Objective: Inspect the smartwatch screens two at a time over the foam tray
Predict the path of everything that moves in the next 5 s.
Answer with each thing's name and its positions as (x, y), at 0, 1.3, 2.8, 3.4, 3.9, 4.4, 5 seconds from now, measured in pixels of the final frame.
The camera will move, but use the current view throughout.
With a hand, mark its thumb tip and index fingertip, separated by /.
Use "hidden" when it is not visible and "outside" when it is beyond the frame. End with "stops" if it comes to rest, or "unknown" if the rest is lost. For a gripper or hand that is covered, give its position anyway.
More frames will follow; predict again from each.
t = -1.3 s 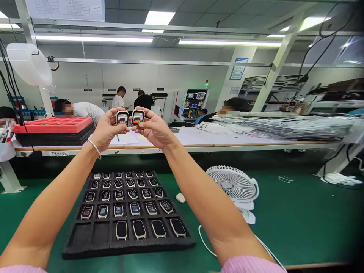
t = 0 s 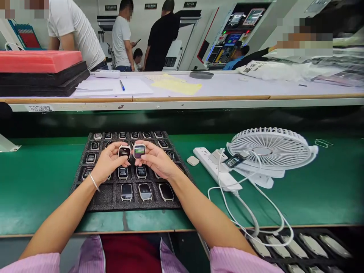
silver-cased smartwatch: (124, 152) (125, 158) (82, 194) (85, 180) stops
silver-cased smartwatch: (139, 151) (140, 156) (106, 193) hidden hidden hidden hidden
silver-cased smartwatch: (126, 192) (126, 192) (126, 192) (126, 192) (127, 179) (121, 153) (118, 153)
silver-cased smartwatch: (145, 192) (145, 192) (145, 192) (145, 192) (142, 185) (132, 157) (133, 150)
left hand: (131, 157)/(126, 146) (125, 156)/(127, 149) (83, 200)/(85, 187) (129, 193)/(121, 191) (132, 181)/(130, 177) (126, 156)/(123, 145) (122, 154)/(120, 143)
right hand: (139, 157)/(136, 143) (140, 155)/(136, 149) (104, 202)/(103, 187) (141, 185)/(149, 185) (140, 187)/(141, 188) (133, 161)/(128, 152) (135, 152)/(130, 146)

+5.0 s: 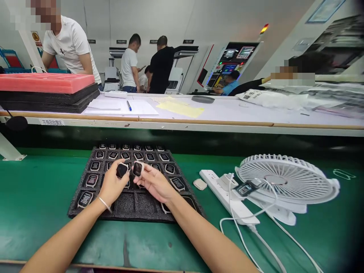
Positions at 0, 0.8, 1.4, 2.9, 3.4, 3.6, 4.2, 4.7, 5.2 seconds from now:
silver-cased smartwatch: (122, 171) (124, 178) (123, 179) (124, 179) (124, 179) (124, 179) (124, 179) (127, 177) (129, 176)
silver-cased smartwatch: (138, 168) (138, 178) (138, 180) (138, 182) (139, 182) (139, 181) (139, 181) (141, 176) (143, 175)
left hand: (126, 172)/(125, 160) (131, 181)/(128, 168) (130, 182)/(128, 170) (131, 181)/(130, 170) (131, 181)/(129, 170) (132, 182)/(130, 171) (133, 181)/(130, 170) (131, 172)/(128, 168) (129, 172)/(129, 167)
right hand: (140, 172)/(135, 165) (143, 181)/(135, 171) (144, 183)/(134, 173) (144, 184)/(134, 175) (145, 185)/(135, 174) (144, 185)/(134, 175) (144, 185)/(135, 176) (143, 174)/(137, 169) (144, 176)/(141, 167)

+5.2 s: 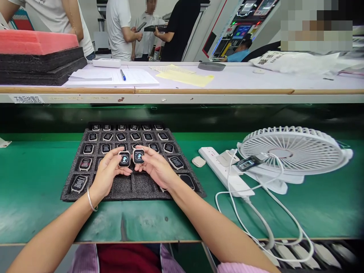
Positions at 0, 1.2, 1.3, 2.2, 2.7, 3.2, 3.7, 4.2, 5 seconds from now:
silver-cased smartwatch: (124, 159) (125, 162) (125, 161) (127, 162) (126, 161) (125, 160) (121, 154) (113, 142) (123, 137)
silver-cased smartwatch: (139, 156) (139, 159) (139, 159) (141, 160) (140, 160) (140, 158) (133, 164) (137, 152) (142, 136)
left hand: (123, 154)/(124, 149) (128, 162)/(125, 154) stops
right hand: (140, 156)/(136, 147) (138, 163)/(135, 152) (138, 164)/(135, 151) (138, 159)/(137, 153) (139, 161)/(136, 153) (139, 164)/(136, 152) (136, 177)/(131, 155) unknown

